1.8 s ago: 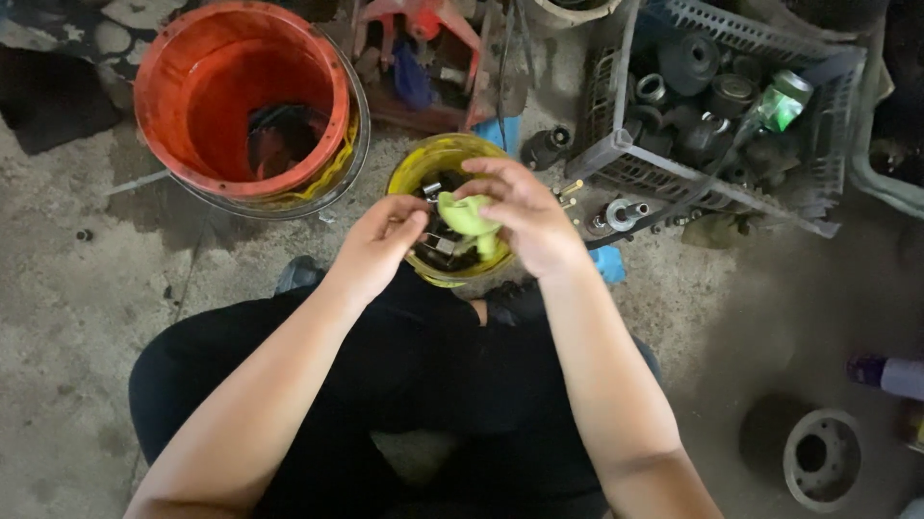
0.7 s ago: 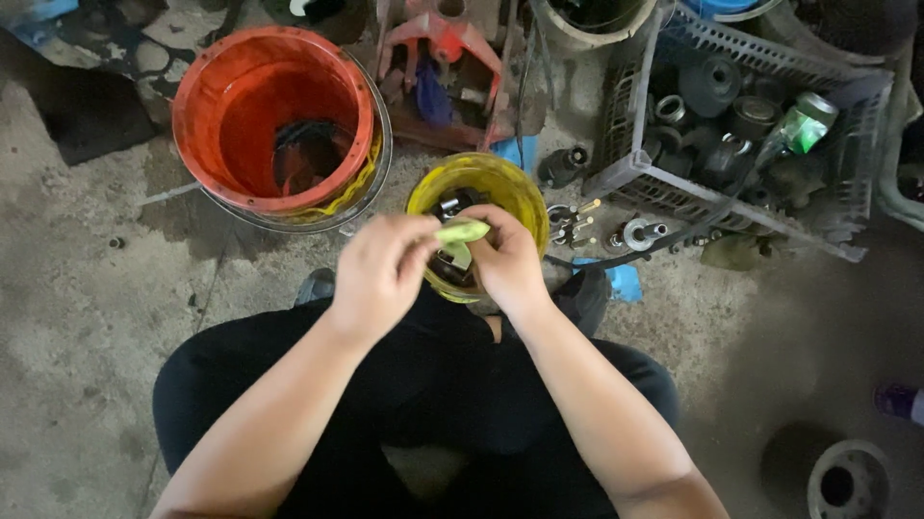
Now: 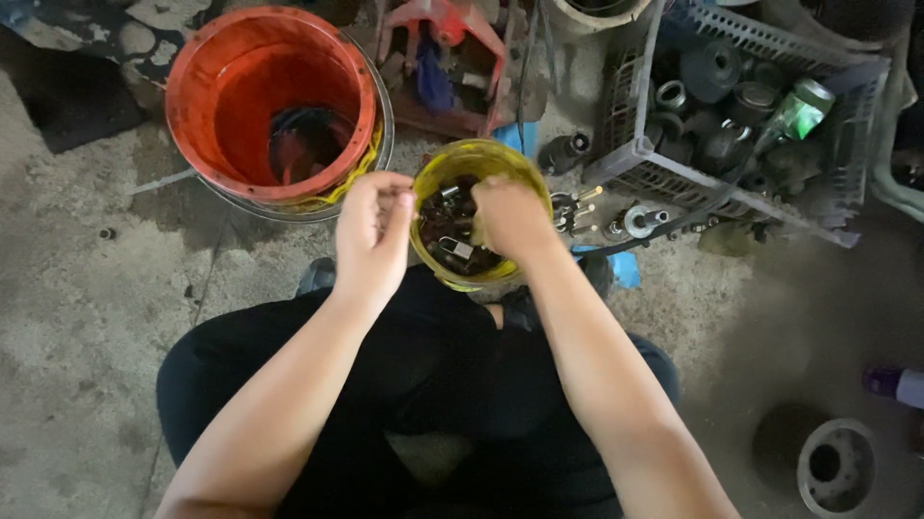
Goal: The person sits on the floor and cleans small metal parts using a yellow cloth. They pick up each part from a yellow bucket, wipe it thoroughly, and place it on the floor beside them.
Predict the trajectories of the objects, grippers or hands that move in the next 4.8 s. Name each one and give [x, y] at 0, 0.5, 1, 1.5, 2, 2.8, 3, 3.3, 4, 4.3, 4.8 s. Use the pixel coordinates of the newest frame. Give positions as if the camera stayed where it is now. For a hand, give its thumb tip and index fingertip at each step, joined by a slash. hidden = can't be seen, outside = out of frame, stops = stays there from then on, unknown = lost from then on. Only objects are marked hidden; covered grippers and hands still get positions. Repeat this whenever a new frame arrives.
yellow cloth: [481, 231] [449, 227] [479, 215] [501, 217] [490, 218] [448, 228] [442, 216] [437, 212] [475, 229] [473, 217] [469, 201]
small steel sleeve: hidden hidden hidden [481, 210] [461, 211] [424, 199] [404, 191] [403, 185] [455, 210] [440, 203] [398, 186]
left hand: [412, 197]/[410, 185] [408, 201]/[409, 193] [401, 195]/[402, 188] [470, 256]/[457, 195] [462, 245]/[448, 199] [416, 212]/[392, 157] [408, 203]/[383, 163] [405, 197]/[380, 164] [437, 230]/[440, 190] [422, 210]/[420, 190] [379, 189]/[380, 168]
right hand: [494, 213]/[486, 204] [455, 217]/[463, 204] [489, 229]/[500, 214] [509, 220]/[517, 215] [495, 223]/[509, 209] [497, 253]/[481, 221] [446, 270]/[475, 223] [433, 282]/[455, 223] [484, 233]/[504, 213] [492, 230]/[505, 209] [526, 207]/[517, 185]

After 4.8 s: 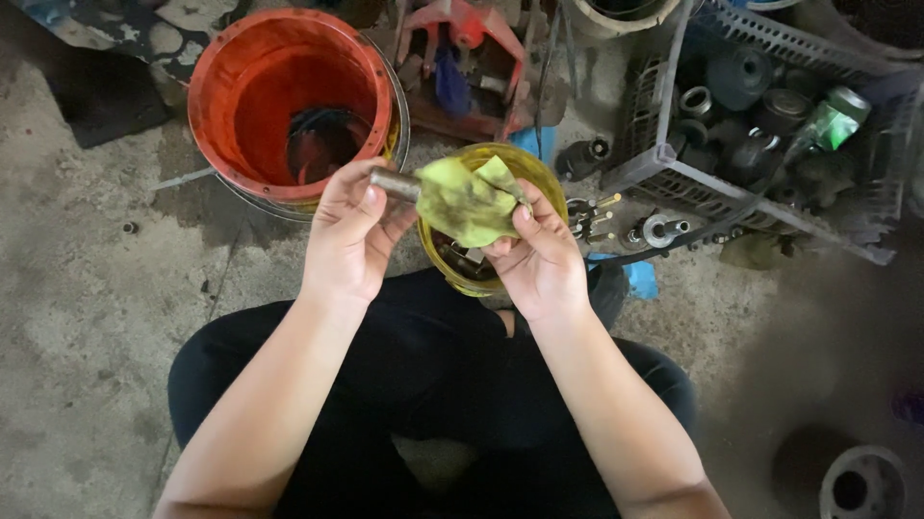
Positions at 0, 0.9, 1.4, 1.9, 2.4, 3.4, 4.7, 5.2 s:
yellow cloth: [468, 200] [421, 208] [424, 204] [428, 205] [437, 197] [453, 187] [479, 217] [504, 200]
small steel sleeve: [396, 185] [395, 190] [416, 223] [413, 211] [410, 205] [417, 218] [452, 224] [452, 216]
left hand: [376, 186]/[377, 166] [403, 204]/[382, 175] [406, 208]/[398, 183] [397, 200]/[401, 175] [408, 209]/[407, 170] [400, 203]/[429, 159] [439, 228]/[446, 218] [443, 237]/[435, 206]
right hand: [525, 208]/[516, 185] [419, 289]/[441, 191] [422, 286]/[444, 191] [419, 293]/[453, 196] [408, 294]/[445, 194] [413, 291]/[461, 191] [446, 248]/[478, 200] [496, 225]/[521, 207]

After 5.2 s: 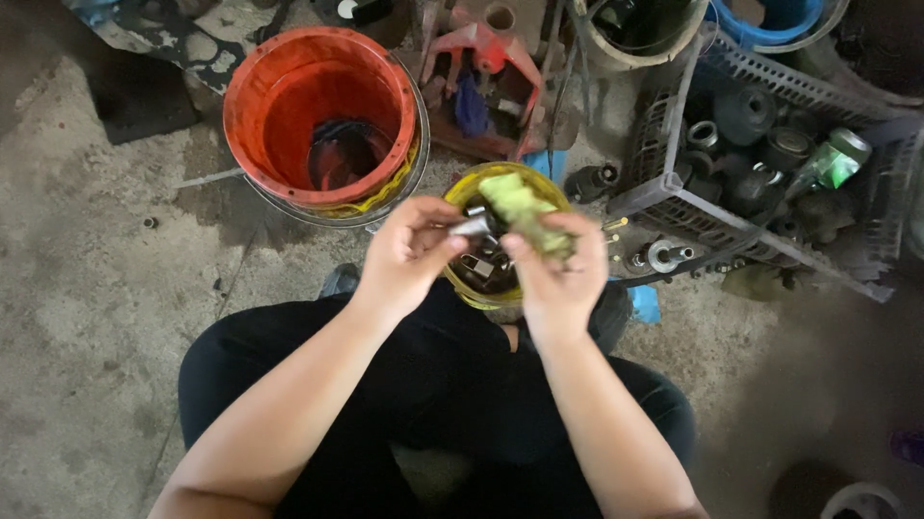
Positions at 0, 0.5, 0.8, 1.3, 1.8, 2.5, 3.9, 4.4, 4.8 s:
yellow cloth: [523, 212] [506, 237] [503, 261] [499, 261] [463, 275] [479, 281] stops
small steel sleeve: [471, 225] [474, 239] [454, 229] [464, 238] [486, 229] [645, 175] [603, 169] stops
left hand: [461, 244]/[455, 215] [464, 252]/[457, 219] [443, 235]/[438, 197] [441, 236]/[444, 210] [450, 256]/[461, 258] [478, 284]/[472, 284] stops
right hand: [513, 235]/[538, 219] [481, 245]/[481, 216] [474, 277]/[493, 270] [457, 252]/[485, 234] [473, 243]/[488, 219] [633, 186]/[647, 166] [604, 183]/[604, 163] stops

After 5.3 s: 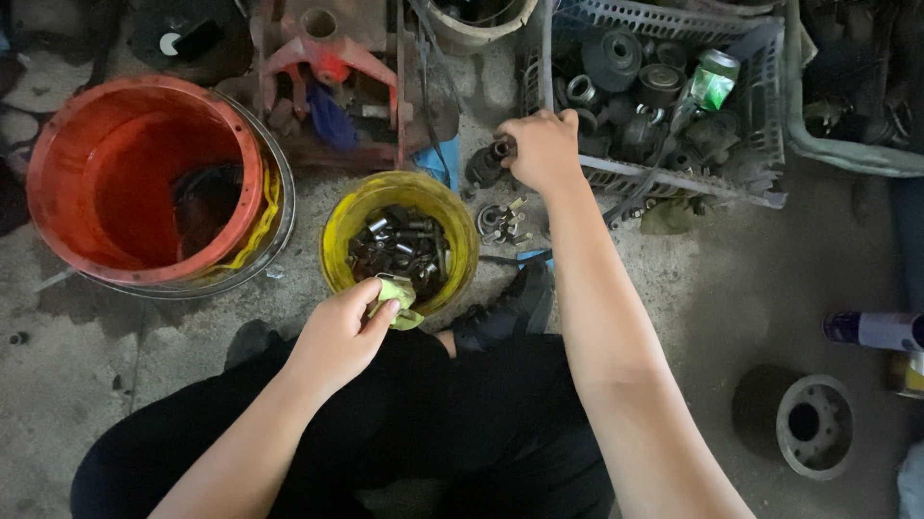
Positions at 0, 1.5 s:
yellow cloth: [396, 300] [394, 276]
left hand: [398, 306]/[389, 305] [365, 281]/[365, 271]
right hand: [507, 165]/[504, 136] [406, 282]/[413, 264]

